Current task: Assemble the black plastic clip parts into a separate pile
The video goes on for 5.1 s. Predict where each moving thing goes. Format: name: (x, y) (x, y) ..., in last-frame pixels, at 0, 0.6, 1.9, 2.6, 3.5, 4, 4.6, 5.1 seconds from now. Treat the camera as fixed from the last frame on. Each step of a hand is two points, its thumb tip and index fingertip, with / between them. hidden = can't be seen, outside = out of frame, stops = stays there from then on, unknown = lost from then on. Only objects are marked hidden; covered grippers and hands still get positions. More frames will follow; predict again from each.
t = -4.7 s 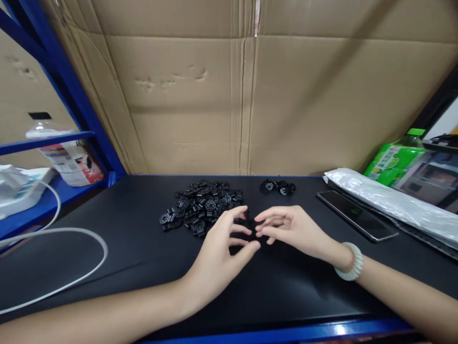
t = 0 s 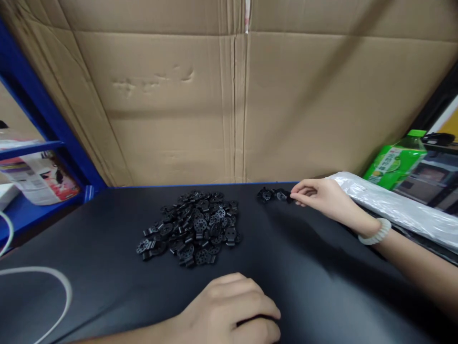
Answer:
black plastic clip part: (284, 196) (274, 209) (253, 271) (255, 275) (241, 274) hidden hidden hidden
black plastic clip part: hidden hidden (292, 226) (292, 226) (292, 226) (292, 226) (289, 223) (256, 270)
right hand: (293, 195)/(291, 196) (281, 206)/(283, 212) (254, 261)/(265, 277) (253, 267)/(274, 295) (256, 270)/(273, 294) (308, 184)/(308, 201) (293, 226)/(294, 228) (258, 280)/(267, 272)

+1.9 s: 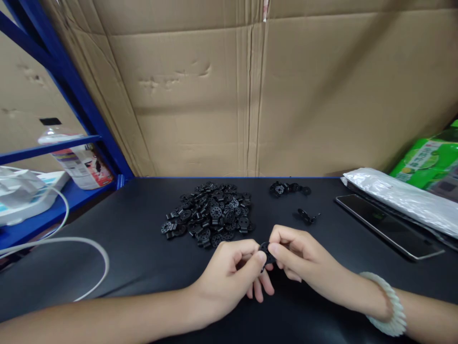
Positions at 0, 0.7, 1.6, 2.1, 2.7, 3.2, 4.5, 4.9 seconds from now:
black plastic clip part: (266, 254) (267, 258) (255, 255) hidden hidden hidden hidden hidden
black plastic clip part: (306, 217) (306, 217) (306, 217) (306, 217) (302, 214) (269, 252) (217, 199) hidden
left hand: (271, 253)/(269, 273) (274, 256)/(268, 281) (250, 243)/(253, 247) (210, 189)/(218, 189) (269, 287)/(294, 264) (271, 262)/(268, 260) (225, 197)/(227, 199) (253, 250)/(266, 244)
right hand: (267, 245)/(276, 260) (266, 250)/(285, 278) (269, 253)/(284, 277) (325, 176)/(324, 193) (307, 217)/(307, 220) (270, 262)/(278, 257) (270, 243)/(270, 260) (296, 203)/(293, 206)

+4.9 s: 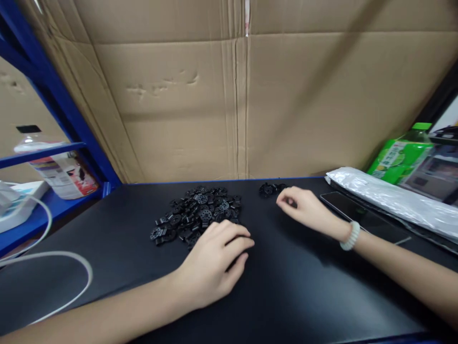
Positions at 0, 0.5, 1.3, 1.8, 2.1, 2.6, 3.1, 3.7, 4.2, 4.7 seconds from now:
black plastic clip part: (291, 190) (292, 189) (250, 242) (254, 252) (254, 253) hidden hidden hidden hidden hidden
black plastic clip part: hidden hidden (277, 188) (277, 188) (277, 188) (277, 188) (280, 188) (254, 236) (250, 248) (246, 255)
left hand: (242, 250)/(254, 243) (249, 261)/(265, 259) (246, 243)/(248, 238) (255, 253)/(250, 250) (254, 253)/(251, 251) (213, 206)/(221, 197) (250, 270)/(274, 262) (258, 264)/(257, 230) (251, 246)/(248, 243) (250, 253)/(248, 251)
right hand: (282, 203)/(281, 206) (295, 190)/(296, 193) (254, 269)/(252, 243) (255, 248)/(262, 259) (256, 247)/(261, 261) (265, 221)/(260, 229) (285, 188)/(281, 189) (257, 235)/(255, 226) (251, 246)/(253, 256) (252, 253)/(257, 267)

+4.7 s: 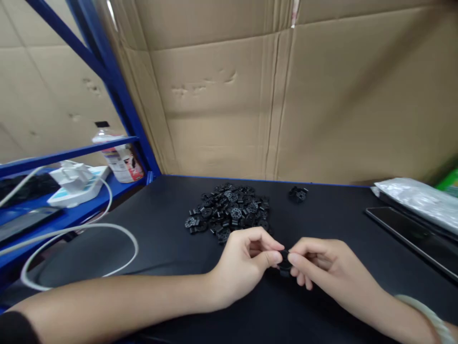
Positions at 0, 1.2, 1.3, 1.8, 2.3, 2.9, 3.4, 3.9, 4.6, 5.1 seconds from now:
black plastic clip part: (299, 194) (299, 194) (299, 194) (302, 197) (286, 252) (287, 265) (263, 219) hidden hidden hidden
black plastic clip part: hidden hidden hidden hidden (301, 195) (301, 195) (301, 195) (301, 195) (307, 215) (288, 254)
left hand: (285, 258)/(282, 255) (233, 192)/(237, 194) (234, 192)/(239, 193) (283, 274)/(301, 258) (297, 274)/(284, 256) (291, 258)/(279, 268) (259, 216)/(265, 216) (270, 242)/(284, 240) (287, 265)/(293, 250) (287, 256)/(296, 251)
right hand: (286, 258)/(290, 274) (307, 210)/(301, 211) (311, 208)/(303, 203) (313, 204)/(307, 202) (295, 252)/(298, 257) (287, 252)/(298, 271) (291, 241)/(283, 250) (311, 198)/(302, 189) (310, 224)/(307, 206) (288, 267)/(292, 263)

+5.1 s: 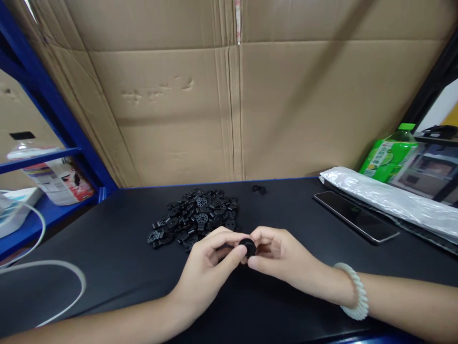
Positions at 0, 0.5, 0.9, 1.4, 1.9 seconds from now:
black plastic clip part: (247, 248) (251, 258) (253, 262) hidden hidden
left hand: (246, 250)/(253, 243) (247, 252)/(252, 246) (251, 255)/(255, 252) (201, 195)/(206, 191) (248, 262)/(265, 262)
right hand: (246, 260)/(251, 255) (251, 248)/(258, 270) (250, 250)/(261, 269) (257, 230)/(256, 247) (268, 200)/(260, 191)

